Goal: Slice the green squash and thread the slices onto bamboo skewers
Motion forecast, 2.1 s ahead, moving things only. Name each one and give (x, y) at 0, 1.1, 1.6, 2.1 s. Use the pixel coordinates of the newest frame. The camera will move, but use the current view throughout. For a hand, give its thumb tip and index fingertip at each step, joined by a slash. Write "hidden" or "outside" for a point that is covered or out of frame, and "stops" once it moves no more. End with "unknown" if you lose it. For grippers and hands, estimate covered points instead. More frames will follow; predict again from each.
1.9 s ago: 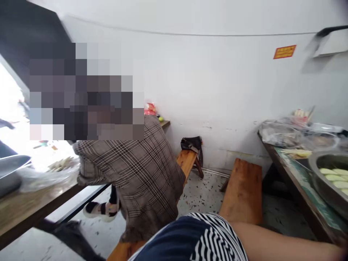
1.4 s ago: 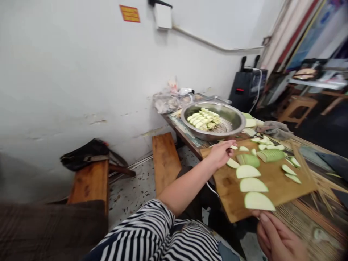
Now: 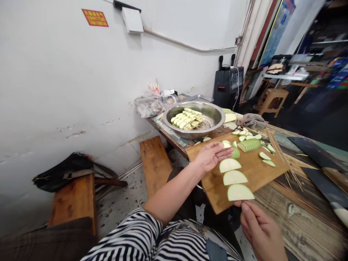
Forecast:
bamboo skewer loaded with squash slices: (235, 178) (235, 177) (233, 174) (215, 121)
small squash slice: (226, 144) (230, 150) (226, 150) (202, 112)
left hand: (224, 145)/(223, 145) (230, 148)/(226, 149) (225, 147)/(223, 152) (191, 156)/(194, 153)
right hand: (241, 208)/(235, 204) (239, 206)/(234, 202) (240, 204)/(238, 199) (219, 128)/(221, 130)

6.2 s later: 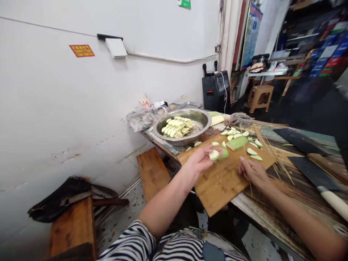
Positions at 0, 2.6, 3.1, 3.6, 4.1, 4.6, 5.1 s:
thin bamboo skewer: (250, 181) (192, 164) (193, 169) (194, 167) (200, 169) (208, 162) (210, 166)
large half-moon squash slice: (214, 154) (179, 146) (180, 149) (181, 149) (186, 150) (201, 143) (206, 145)
left hand: (214, 152)/(213, 143) (173, 147)/(176, 144) (176, 147)/(178, 146) (178, 147)/(181, 145) (184, 145)/(185, 144) (199, 140)/(201, 137) (205, 140)/(205, 141)
right hand: (240, 157)/(243, 171) (200, 194)/(200, 176) (207, 198)/(204, 184) (206, 193)/(203, 181) (207, 190)/(209, 175) (211, 181)/(211, 171) unknown

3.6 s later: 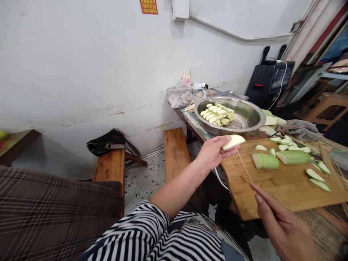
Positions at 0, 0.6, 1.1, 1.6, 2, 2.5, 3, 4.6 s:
thin bamboo skewer: (244, 166) (249, 171) (260, 167) (264, 173) (268, 177) (268, 174) hidden (307, 182)
large half-moon squash slice: (233, 142) (240, 144) (260, 143) (266, 148) (264, 150) (264, 152) (263, 155) (310, 201)
left hand: (230, 138)/(233, 137) (239, 139)/(240, 138) (259, 139)/(262, 137) (266, 142)/(267, 143) (265, 144)/(264, 145) (263, 147)/(265, 147) (262, 147)/(261, 150) (286, 161)/(288, 158)
right hand: (258, 201)/(251, 185) (257, 197)/(256, 181) (263, 190)/(258, 178) unknown

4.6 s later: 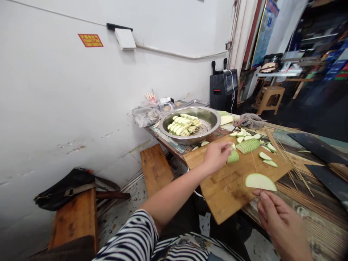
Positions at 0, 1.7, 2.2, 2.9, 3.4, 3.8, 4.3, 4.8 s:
thin bamboo skewer: (255, 166) (256, 170) (232, 171) (233, 175) (235, 173) (232, 170) (227, 173) (228, 173)
large half-moon squash slice: (260, 182) (264, 192) (241, 189) (242, 192) (244, 190) (239, 186) (234, 188) (234, 190)
medium half-moon squash slice: (233, 146) (240, 139) (222, 147) (223, 149) (227, 152) (225, 149) (220, 151) (224, 152)
left hand: (236, 153)/(238, 150) (241, 138)/(241, 137) (220, 146)/(221, 145) (220, 148)/(222, 147) (224, 150)/(227, 150) (221, 144)/(225, 146) (217, 145)/(226, 148) (222, 147)/(230, 149)
right hand: (260, 197)/(252, 192) (266, 207)/(256, 201) (241, 203)/(237, 200) (242, 207)/(236, 202) (245, 200)/(238, 199) (239, 196)/(233, 197) (235, 200)/(230, 199) (234, 202)/(227, 200)

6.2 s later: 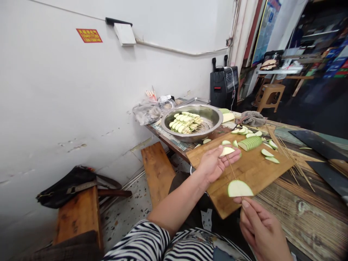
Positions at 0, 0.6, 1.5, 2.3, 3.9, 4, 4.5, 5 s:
thin bamboo skewer: (233, 172) (233, 174) (235, 172) (233, 176) (249, 166) (256, 168) (281, 177) (281, 177)
large half-moon squash slice: (240, 189) (240, 192) (240, 186) (241, 196) (254, 184) (261, 186) (285, 192) (286, 191)
medium half-moon squash slice: (227, 152) (227, 152) (234, 158) (230, 155) (250, 171) (257, 173) (281, 178) (282, 179)
left hand: (223, 145)/(233, 147) (225, 147)/(233, 148) (229, 152)/(241, 156) (226, 151)/(234, 152) (244, 160)/(249, 159) (243, 154)/(246, 150) (248, 134)/(257, 130) (247, 136)/(258, 135)
right hand: (241, 201)/(233, 199) (241, 206)/(233, 203) (240, 198)/(233, 194) (242, 213)/(235, 207) (252, 200)/(244, 193) unknown

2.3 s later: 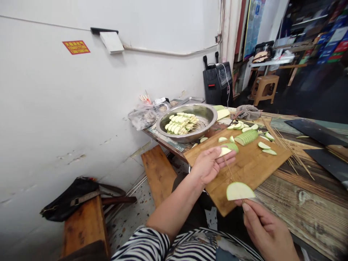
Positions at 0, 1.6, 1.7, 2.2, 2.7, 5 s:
thin bamboo skewer: (231, 173) (245, 160) (252, 162) (278, 168) (279, 169) (236, 165)
large half-moon squash slice: (240, 191) (251, 178) (258, 179) (284, 183) (284, 183) (249, 187)
medium half-moon squash slice: (224, 152) (246, 166) (253, 167) (278, 170) (279, 170) (241, 173)
left hand: (221, 148)/(228, 148) (237, 156)/(244, 154) (236, 150)/(240, 145) (243, 128)/(252, 124) (242, 130)/(253, 129) (223, 142)/(226, 141)
right hand: (241, 209)/(235, 203) (250, 194)/(243, 189) unknown

